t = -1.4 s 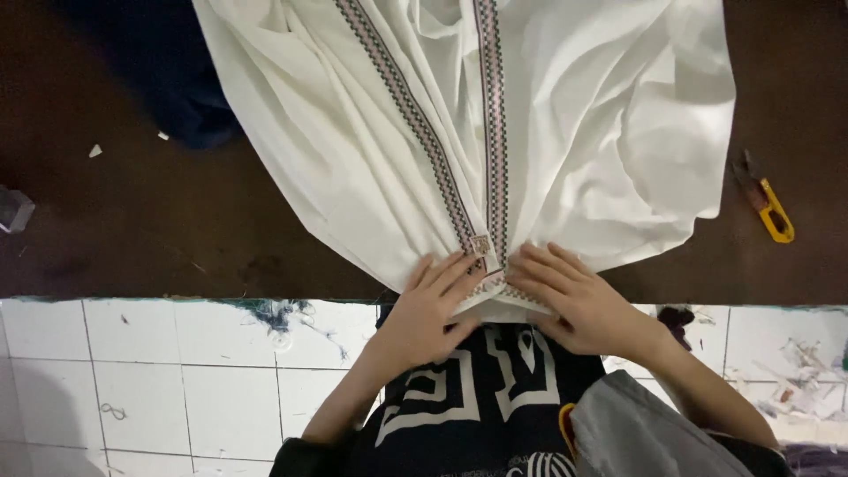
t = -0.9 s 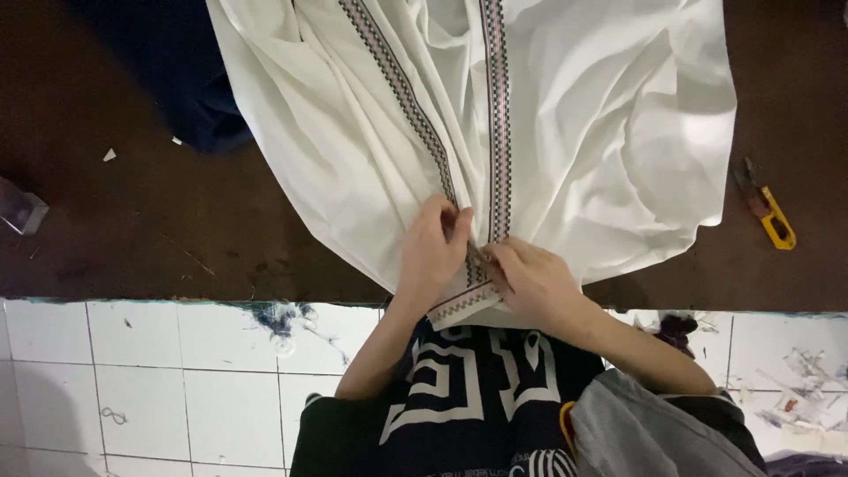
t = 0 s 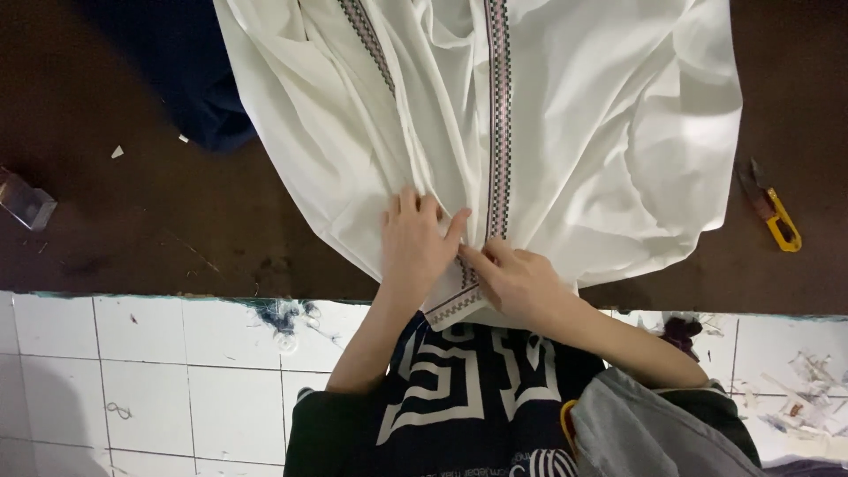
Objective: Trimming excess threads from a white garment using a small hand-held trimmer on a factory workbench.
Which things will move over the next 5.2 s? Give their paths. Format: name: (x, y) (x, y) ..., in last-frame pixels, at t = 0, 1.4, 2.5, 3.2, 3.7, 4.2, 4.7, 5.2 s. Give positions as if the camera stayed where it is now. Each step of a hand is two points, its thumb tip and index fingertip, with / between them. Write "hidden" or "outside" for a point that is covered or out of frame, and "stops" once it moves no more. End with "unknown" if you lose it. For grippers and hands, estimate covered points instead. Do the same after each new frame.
yellow thread snips: (772, 211) (772, 211) (794, 186) (521, 176) (515, 176) (502, 179) (497, 179) (489, 186)
left hand: (467, 213)/(438, 218) (449, 212)/(448, 217) (474, 213)/(474, 218) (467, 215)/(463, 220) (465, 214)/(463, 221) (459, 216)/(457, 220) stops
right hand: (478, 272)/(465, 251) (488, 217)/(500, 214) (798, 192)/(786, 184) (503, 224)/(508, 191) (501, 225)/(505, 190) (494, 218)/(501, 194) (483, 217)/(496, 200) (488, 211)/(505, 207)

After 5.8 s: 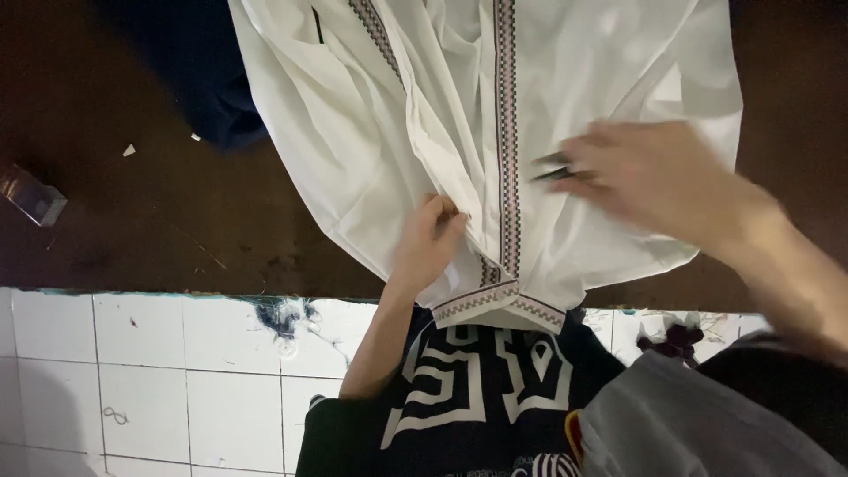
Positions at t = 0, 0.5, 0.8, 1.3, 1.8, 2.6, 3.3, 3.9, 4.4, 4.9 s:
yellow thread snips: (590, 166) (786, 179) (787, 200) stops
left hand: (463, 215)/(461, 220) (480, 208)/(471, 215) (468, 213)/(462, 207) (471, 211)/(466, 211) (485, 204)/(483, 208) (490, 207)/(486, 213) (489, 207)/(491, 217) (494, 200)/(483, 204) (489, 202)/(491, 214) (492, 207)/(487, 208)
right hand: (559, 188)/(580, 167) (762, 168)/(789, 154) (635, 174)/(653, 166) (497, 219)/(507, 217) (482, 217)/(497, 224) (497, 211)/(499, 212) (498, 211)/(499, 208) (500, 211)/(497, 204) (496, 214)/(497, 206) (495, 207)/(495, 206)

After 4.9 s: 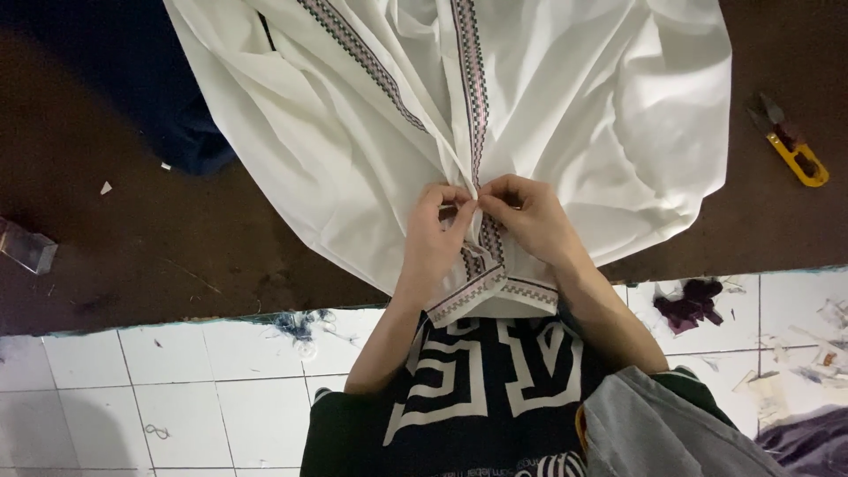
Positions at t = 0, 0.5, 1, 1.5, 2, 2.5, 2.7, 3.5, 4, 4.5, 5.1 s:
left hand: (473, 197)/(469, 199) (466, 191)/(465, 195) (470, 184)/(453, 181) (478, 196)/(459, 181) (472, 192)/(457, 183) (448, 206)/(431, 164) (508, 292)/(490, 236) (477, 277)/(478, 282) (483, 299)/(478, 296) (497, 157)/(502, 119) (503, 158)/(502, 102)
right hand: (478, 196)/(479, 194) (477, 196)/(478, 195) (484, 198)/(479, 195) (491, 196)/(478, 197) (485, 191)/(481, 185) (514, 176)/(533, 138) (529, 228)/(533, 201) (492, 192)/(496, 142) (486, 187)/(494, 132) (492, 297)/(509, 277) (545, 292)/(522, 268)

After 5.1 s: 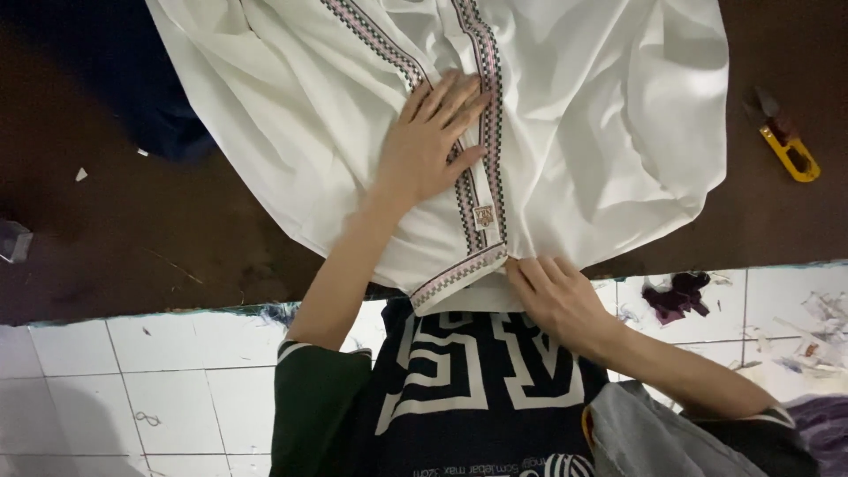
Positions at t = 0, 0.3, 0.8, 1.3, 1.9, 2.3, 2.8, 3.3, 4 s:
white shirt with patterned trim: (453, 117) (453, 123) (453, 116) (450, 117) (450, 116) (455, 126) (452, 124) (450, 124) (443, 92)
left hand: (490, 150)/(490, 91) (486, 146)/(490, 93) (488, 144)/(491, 89) (483, 144)/(489, 92) (475, 189)/(471, 129) (472, 253)/(464, 205) (479, 265)/(473, 217) (362, 25)/(339, 40) outside
right hand: (531, 286)/(509, 262) (525, 284)/(508, 269) (471, 273)/(467, 263) (470, 278)/(485, 285) (494, 262)/(494, 239) (514, 248)/(511, 217) (492, 259)/(484, 235) (438, 179)/(455, 182) (443, 197)/(445, 199)

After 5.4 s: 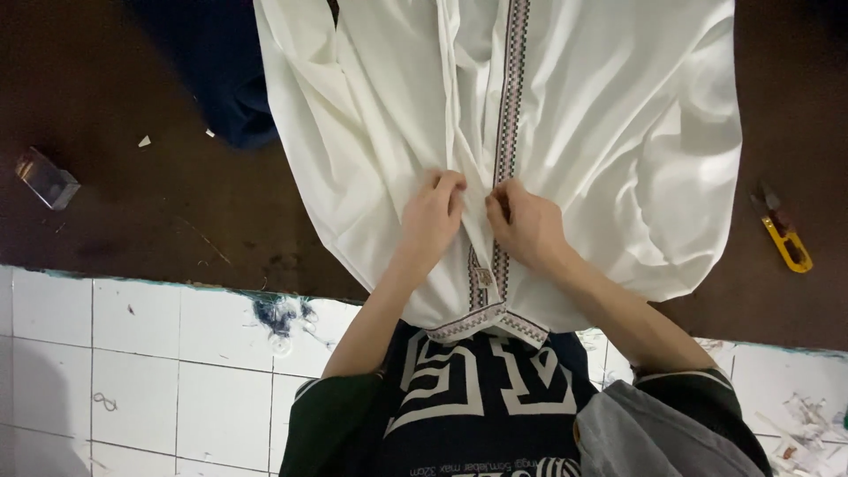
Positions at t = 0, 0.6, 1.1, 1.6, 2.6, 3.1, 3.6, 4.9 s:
left hand: (456, 195)/(460, 188) (467, 163)/(455, 167) (459, 156)/(454, 154) (464, 157)/(459, 151) (475, 161)/(475, 162) (484, 154)/(487, 160) (486, 187)/(486, 179) (462, 125)/(461, 119)
right hand: (490, 202)/(497, 199) (477, 213)/(476, 205) (489, 198)/(484, 190) (491, 169)/(501, 168) (481, 171)/(481, 167) (488, 166)/(491, 162) (498, 181)/(494, 178) (503, 129)/(504, 126)

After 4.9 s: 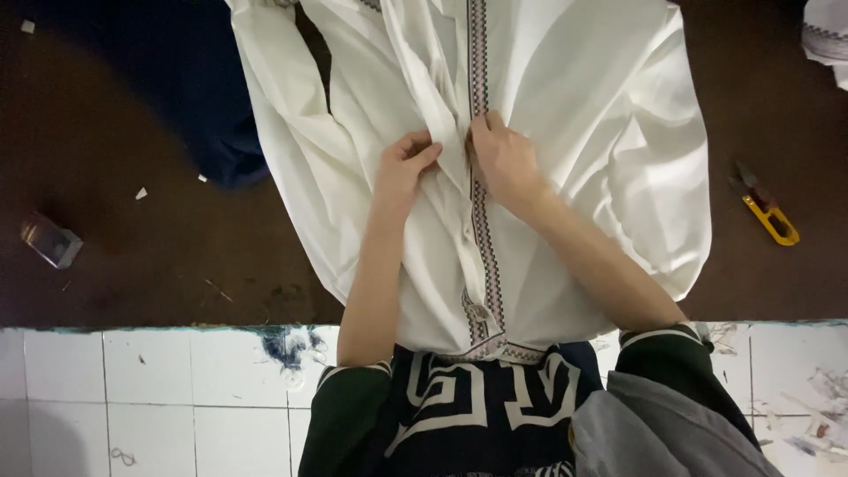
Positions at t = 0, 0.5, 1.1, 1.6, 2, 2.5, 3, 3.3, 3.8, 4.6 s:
left hand: (442, 142)/(441, 136) (456, 138)/(451, 137) (460, 139)/(457, 137) (460, 138)/(460, 138) (462, 136)/(463, 135) (451, 124)/(470, 128) (463, 152)/(468, 140) (469, 156)/(467, 148) (462, 152)/(460, 138) (427, 97)/(400, 85)
right hand: (482, 142)/(482, 138) (469, 139)/(476, 140) (478, 135)/(480, 136) (480, 136)/(482, 137) (475, 137)/(476, 136) (476, 141)/(478, 136) (481, 147)/(474, 141) (479, 159)/(470, 155) (476, 158)/(482, 145) (458, 98)/(462, 95)

